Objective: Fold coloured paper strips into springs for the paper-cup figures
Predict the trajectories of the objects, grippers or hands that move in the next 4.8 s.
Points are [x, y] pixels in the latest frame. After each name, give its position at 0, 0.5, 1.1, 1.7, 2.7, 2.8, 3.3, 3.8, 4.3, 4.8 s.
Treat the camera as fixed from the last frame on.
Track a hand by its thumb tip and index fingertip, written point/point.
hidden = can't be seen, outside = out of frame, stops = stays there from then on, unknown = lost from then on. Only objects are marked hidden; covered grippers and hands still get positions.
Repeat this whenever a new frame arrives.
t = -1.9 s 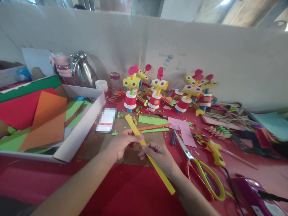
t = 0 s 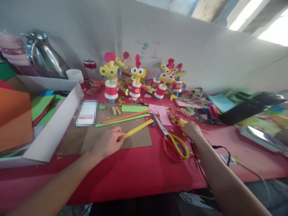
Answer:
yellow hot glue gun: [182, 123] [173, 123] [154, 133] [149, 135] [133, 142] [130, 142] [135, 140] [145, 135] [151, 130] [164, 125]
left hand: [124, 137]/[128, 136] [125, 139]/[128, 140] [125, 138]/[125, 139] [110, 143]/[114, 142] [106, 143]/[110, 144] [105, 143]/[110, 145] [105, 143]/[110, 144] [106, 144]/[110, 142] stops
right hand: [181, 129]/[182, 128] [167, 131]/[170, 127] [150, 139]/[151, 139] [147, 141]/[147, 138] [132, 149]/[132, 145] [129, 150]/[130, 145] [132, 148]/[134, 143] [143, 142]/[144, 138] [150, 138]/[151, 134] unknown

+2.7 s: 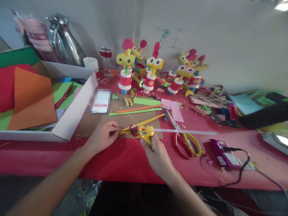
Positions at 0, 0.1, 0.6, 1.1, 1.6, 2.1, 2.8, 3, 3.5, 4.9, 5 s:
yellow paper strip: [142, 124] [142, 123] [142, 124] [140, 125] [142, 124] [140, 124] [145, 124] [144, 125] [148, 122] [136, 110] [136, 110]
yellow hot glue gun: [145, 132] [143, 132] [147, 131] [157, 127] [163, 124] [177, 120] [192, 116] stops
left hand: [119, 130]/[122, 132] [119, 131]/[122, 133] [119, 131]/[122, 132] [119, 131]/[123, 130] [119, 131]/[123, 131] [120, 132]/[123, 130] [120, 134]/[127, 130] [124, 129]/[127, 131] [130, 123]/[129, 127] [140, 111]/[139, 113] [138, 110]/[138, 112]
right hand: [144, 139]/[144, 135] [142, 140]/[142, 135] [145, 138]/[145, 134] [156, 134]/[156, 131] [163, 131]/[163, 128] unknown

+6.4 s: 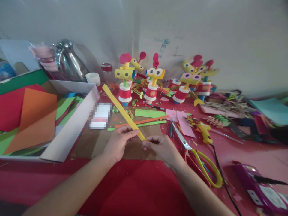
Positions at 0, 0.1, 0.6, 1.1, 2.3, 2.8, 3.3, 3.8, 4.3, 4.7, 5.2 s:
yellow paper strip: [125, 114] [126, 115] [123, 117] [127, 133] [145, 151] [146, 151] [144, 147] [129, 130] [123, 129] [118, 132] [124, 129]
left hand: [140, 130]/[139, 131] [140, 130]/[139, 132] [137, 128]/[135, 131] [127, 119]/[127, 121] [135, 126]/[134, 129] [129, 121]/[130, 125] [139, 129]/[138, 132] [135, 128]/[134, 129] [135, 139]/[133, 139] [134, 157]/[133, 154] [130, 148]/[124, 128]
right hand: [142, 142]/[143, 147] [141, 142]/[143, 147] [141, 142]/[143, 148] [139, 149]/[144, 154] [138, 146]/[141, 150] [137, 146]/[136, 145] [138, 143]/[138, 147] [137, 146]/[137, 149] [142, 164]/[138, 166] [131, 169]/[129, 169] [200, 168]/[198, 154]

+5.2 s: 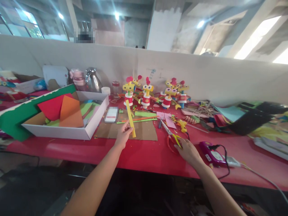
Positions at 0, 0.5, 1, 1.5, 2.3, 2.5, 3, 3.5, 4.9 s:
yellow paper strip: [130, 118] [128, 115] [123, 113] [122, 114] [121, 113] [120, 114] [123, 115] [125, 118] [129, 123]
scissors with red and yellow handles: [171, 136] [180, 142] [149, 144] [144, 147] [144, 150] [144, 152] [145, 152] stops
left hand: [134, 128]/[130, 119] [134, 128]/[129, 120] [129, 125]/[126, 124] [127, 125]/[124, 124] [128, 126]/[124, 124] [128, 127]/[124, 125] [130, 129]/[127, 127] [132, 133]/[129, 130] [135, 136]/[132, 132]
right hand: [178, 144]/[177, 137] [181, 151]/[180, 138] [146, 153]/[151, 141] [142, 154]/[143, 140] [142, 156]/[143, 143] [141, 159]/[142, 146] [142, 161]/[144, 148] [143, 160]/[143, 148] [145, 162]/[142, 149]

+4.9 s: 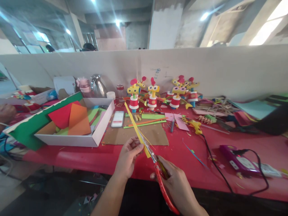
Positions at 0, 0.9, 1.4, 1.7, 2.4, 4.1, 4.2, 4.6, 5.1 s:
yellow paper strip: [136, 128] [139, 136] [139, 138] [140, 139] [144, 147] [149, 154] [149, 154] [147, 155] [152, 162]
scissors with red and yellow handles: [156, 163] [157, 165] [157, 166] [157, 166] [157, 167] hidden [162, 172] stops
left hand: [144, 144]/[141, 139] [144, 142]/[140, 142] [142, 138]/[140, 137] [141, 138]/[138, 139] [144, 142]/[140, 144] [144, 138]/[142, 142] [144, 138]/[141, 142] [143, 137]/[140, 140] [145, 141]/[142, 147]

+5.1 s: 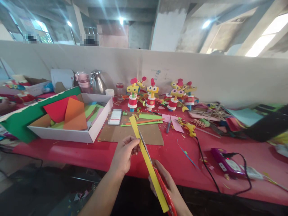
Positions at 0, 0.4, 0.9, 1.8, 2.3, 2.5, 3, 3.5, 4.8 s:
yellow paper strip: [147, 160] [146, 161] [146, 164] [148, 167] [146, 163] [143, 161] [144, 163] [144, 163] [122, 159]
scissors with red and yellow handles: [156, 170] [155, 171] [154, 170] [153, 167] [150, 160] [150, 159] [151, 161] [150, 162] [179, 144]
left hand: [141, 139]/[138, 145] [140, 140]/[136, 147] [137, 136]/[135, 142] [140, 142]/[138, 148] [140, 143]/[137, 149] [138, 142]/[134, 149] [139, 143]/[136, 149] [140, 143]/[138, 150] [112, 137]/[109, 139]
right hand: [152, 175]/[147, 162] [146, 176]/[144, 164] [148, 179]/[146, 164] [145, 171]/[144, 159] [143, 164]/[141, 156] [145, 162]/[143, 155] [148, 165]/[145, 160] [149, 168]/[149, 156] [179, 146]/[180, 140]

